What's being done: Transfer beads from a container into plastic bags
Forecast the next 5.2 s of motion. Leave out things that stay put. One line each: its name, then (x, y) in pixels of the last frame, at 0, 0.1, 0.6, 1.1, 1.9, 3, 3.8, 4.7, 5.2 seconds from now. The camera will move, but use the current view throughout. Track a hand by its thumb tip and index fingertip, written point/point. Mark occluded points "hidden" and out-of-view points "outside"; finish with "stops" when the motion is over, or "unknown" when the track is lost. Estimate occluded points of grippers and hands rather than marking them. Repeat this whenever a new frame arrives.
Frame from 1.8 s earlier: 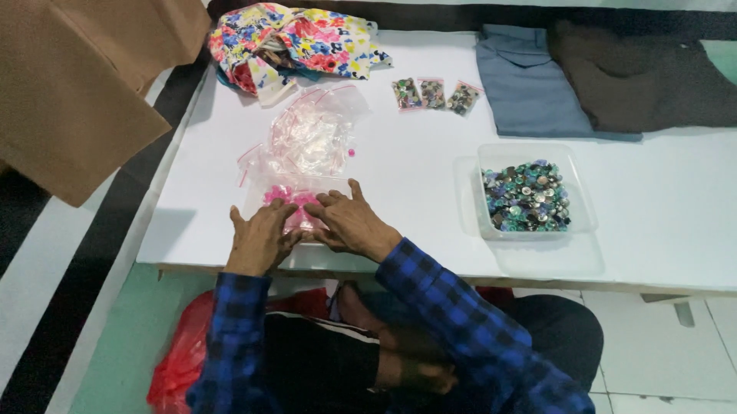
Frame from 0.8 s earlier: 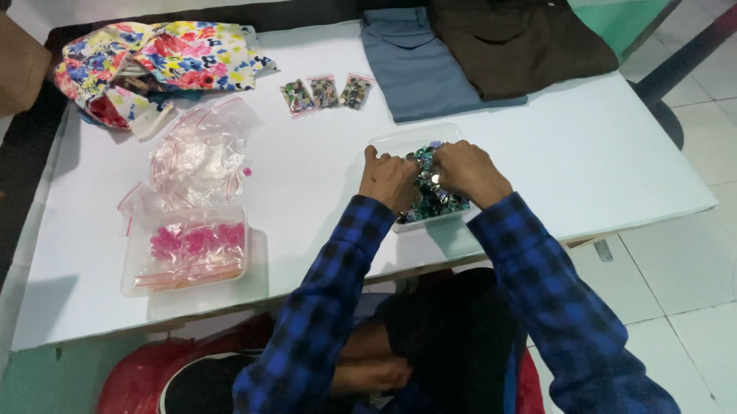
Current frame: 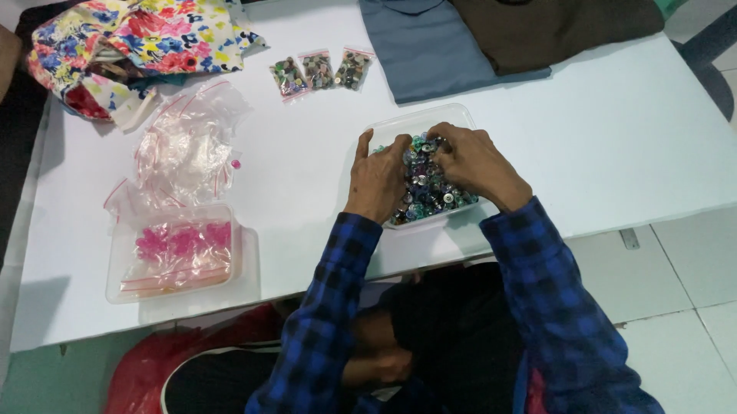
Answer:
left hand: (399, 169)/(409, 146) (396, 172)/(407, 141) (385, 157)/(399, 145) (391, 168)/(402, 160) (395, 168)/(397, 169) (397, 169)/(412, 162) (404, 162)/(406, 156) (395, 153)/(401, 144) (397, 158)/(397, 139)
right hand: (441, 156)/(429, 136) (437, 162)/(425, 147) (426, 163)/(420, 153) (423, 174)/(414, 165) (439, 171)/(436, 165) (433, 174)/(430, 164) (428, 178)/(416, 171) (413, 164)/(413, 159) (420, 155)/(415, 144)

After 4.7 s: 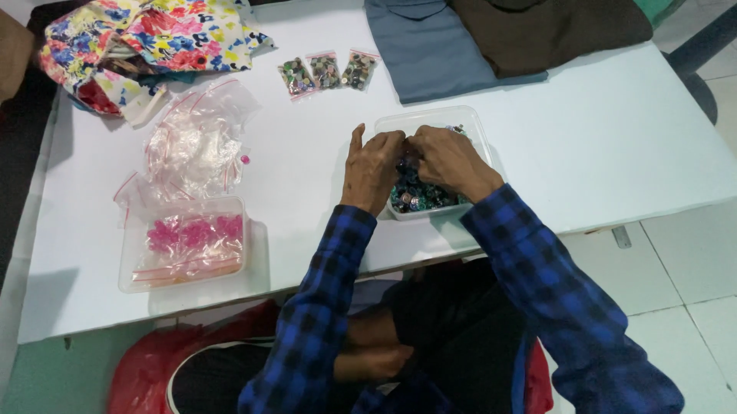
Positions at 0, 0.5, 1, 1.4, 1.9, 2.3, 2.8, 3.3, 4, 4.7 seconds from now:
purple bead: hidden hidden hidden hidden hidden (314, 187) (300, 225) (304, 227) (314, 221) (314, 221)
purple bead: hidden hidden hidden hidden hidden (352, 185) (311, 217) (319, 221) (327, 221) (327, 221)
left hand: (396, 150)/(402, 141) (398, 154)/(399, 135) (401, 161)/(412, 154) (400, 155)/(411, 154) (407, 149)/(411, 143) (332, 179)/(327, 171) (318, 222)/(318, 212) (324, 222)/(322, 213) (319, 224)/(312, 205) (400, 164)/(408, 146)
right hand: (414, 160)/(414, 155) (421, 151)/(416, 141) (425, 145)/(417, 137) (426, 147)/(422, 137) (423, 141)/(420, 132) (359, 180)/(356, 174) (323, 218)/(321, 207) (326, 220)/(323, 204) (342, 234)/(334, 213) (419, 162)/(420, 158)

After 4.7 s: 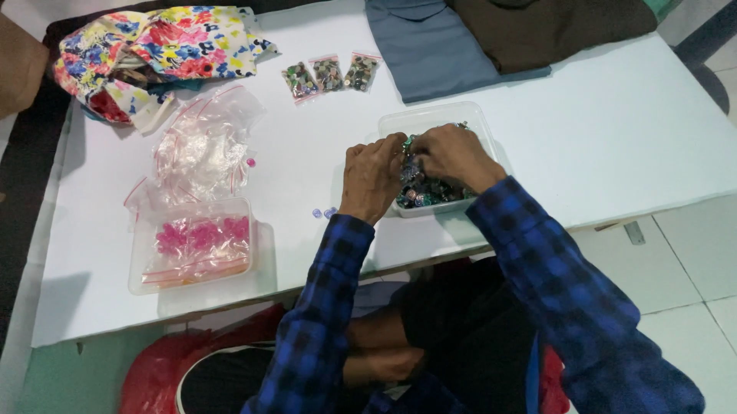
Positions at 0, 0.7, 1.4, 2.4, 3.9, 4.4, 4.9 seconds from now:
purple bead: hidden hidden (411, 151) (330, 182) (327, 224) (337, 224) (327, 225)
purple bead: hidden hidden (421, 147) (362, 187) (348, 220) (349, 221) hidden
left hand: (398, 159)/(405, 141) (402, 148)/(407, 137) (406, 156)/(414, 146) (344, 185)/(337, 178) (335, 236)/(332, 214) (347, 236)/(340, 212) (415, 166)/(420, 164)
right hand: (417, 157)/(418, 154) (428, 158)/(418, 146) (422, 147)/(418, 146) (363, 193)/(356, 178) (354, 225)/(350, 210) (354, 231)/(352, 214) (443, 160)/(432, 159)

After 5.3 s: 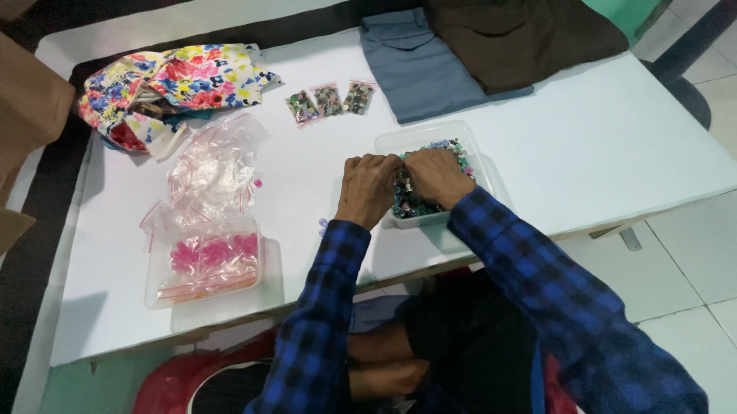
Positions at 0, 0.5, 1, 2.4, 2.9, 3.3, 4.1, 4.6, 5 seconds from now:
purple bead: hidden hidden hidden hidden hidden (394, 176) (329, 207) (314, 249) (311, 252)
purple bead: hidden hidden hidden hidden hidden (401, 173) (341, 205) (329, 242) (330, 245)
left hand: (390, 175)/(397, 170) (403, 176)/(400, 166) (397, 176)/(398, 169) (389, 176)/(392, 168) (390, 177)/(394, 167) (394, 177)/(395, 169) (337, 210)/(328, 203) (319, 254)/(311, 248) (316, 255)/(310, 245)
right hand: (415, 175)/(417, 175) (407, 169)/(405, 169) (409, 165)/(399, 169) (411, 191)/(403, 180) (408, 180)/(399, 173) (404, 179)/(397, 162) (352, 201)/(335, 193) (336, 242)/(332, 233) (330, 249)/(327, 231)

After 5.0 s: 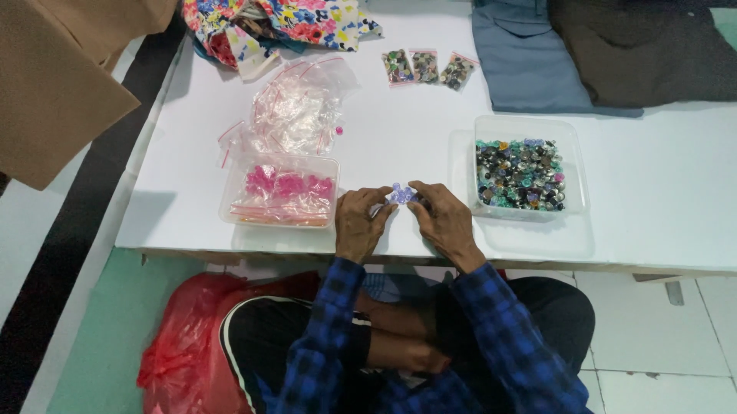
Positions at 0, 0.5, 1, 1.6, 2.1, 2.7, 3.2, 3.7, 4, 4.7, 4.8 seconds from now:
left hand: (394, 204)/(391, 192) (396, 199)/(393, 188) (398, 199)/(398, 186) (400, 198)/(397, 189) (399, 199)/(399, 193) (401, 199)/(398, 193) (402, 199)/(395, 190) (405, 202)/(396, 187) (404, 206)/(396, 186) (367, 198)/(359, 170) (368, 202)/(353, 171)
right hand: (409, 202)/(412, 184) (414, 199)/(414, 173) (412, 197)/(410, 182) (414, 191)/(413, 178) (417, 191)/(420, 169) (418, 194)/(418, 171) (416, 193)/(418, 172) (412, 197)/(405, 181) (409, 201)/(400, 186) (374, 170)/(374, 167) (350, 155)/(350, 146)

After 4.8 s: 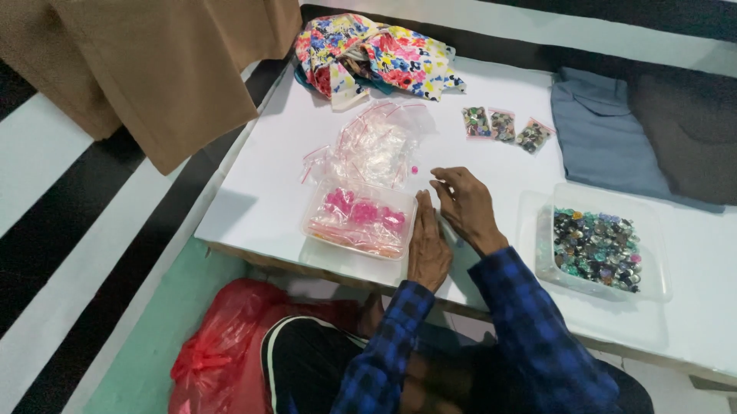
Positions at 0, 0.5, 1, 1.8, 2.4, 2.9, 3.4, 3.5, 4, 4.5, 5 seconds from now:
small clear zip bag: hidden (393, 155) (407, 150) (487, 206) (499, 194) (495, 200) (492, 206) (492, 208) (510, 207) (500, 220) (501, 248)
left hand: (438, 227)/(431, 196) (444, 243)/(426, 199) (443, 234)/(432, 202) (472, 209)/(471, 202) (493, 210)/(494, 211) (483, 206)/(487, 199) (475, 218)/(480, 208) (471, 219)/(479, 210) (499, 217)/(499, 208) (502, 224)/(508, 188) (501, 249)/(495, 243)
right hand: (431, 181)/(433, 173) (403, 165)/(397, 159) (426, 147)/(419, 141) (509, 206)/(517, 188) (496, 208)/(500, 195) (507, 218)/(498, 199) (493, 222)/(481, 206) (501, 217)/(486, 209) (506, 212)/(518, 206) (509, 236)/(498, 231) (524, 247)/(510, 245)

